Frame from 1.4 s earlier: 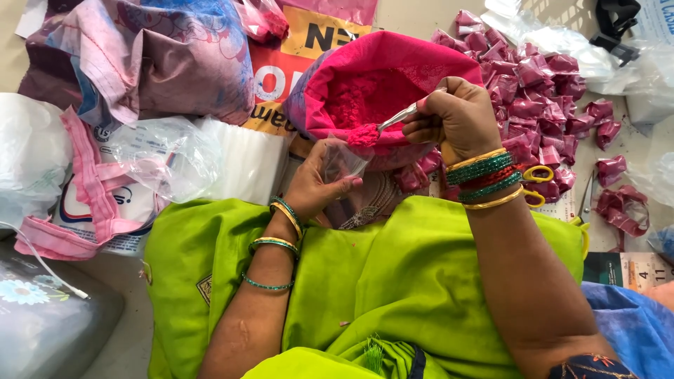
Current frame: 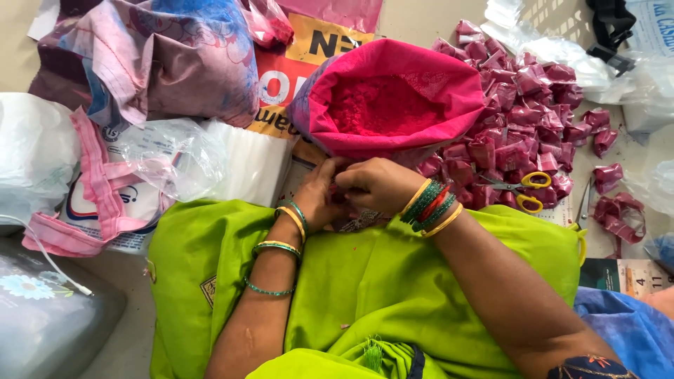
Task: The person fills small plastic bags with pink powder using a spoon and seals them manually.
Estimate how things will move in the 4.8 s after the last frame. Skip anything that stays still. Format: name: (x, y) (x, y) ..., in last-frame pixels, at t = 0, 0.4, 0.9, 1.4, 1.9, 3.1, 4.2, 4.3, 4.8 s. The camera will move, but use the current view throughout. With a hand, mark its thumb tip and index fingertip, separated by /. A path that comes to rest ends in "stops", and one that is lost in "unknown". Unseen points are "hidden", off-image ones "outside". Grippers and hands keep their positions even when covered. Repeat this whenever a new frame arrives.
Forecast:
metal spoon: hidden (342, 176) (365, 148) (411, 96) (405, 107) (391, 108) (362, 148) (362, 149) (335, 173)
left hand: (355, 213)/(346, 161) (335, 208)/(340, 188) (330, 192)/(334, 189) (319, 188)/(329, 182) (322, 195)/(329, 186) (324, 193)/(326, 184) (316, 188)/(319, 180) stops
right hand: (349, 199)/(343, 191) (351, 180)/(358, 170) (380, 141)/(386, 145) (423, 94)/(433, 103) (413, 100)/(421, 104) (433, 92)/(435, 95) (392, 125)/(396, 129) (390, 127)/(394, 130) (351, 186)/(354, 179)

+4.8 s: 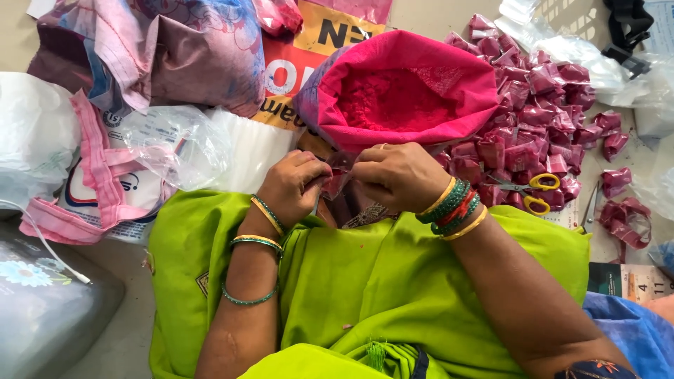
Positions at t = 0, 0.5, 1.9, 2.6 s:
metal spoon: (347, 169) (433, 88) (413, 103) (391, 118)
right hand: (362, 184)/(365, 177) (448, 90)/(451, 97) (452, 90)/(456, 92) (436, 100)/(443, 104)

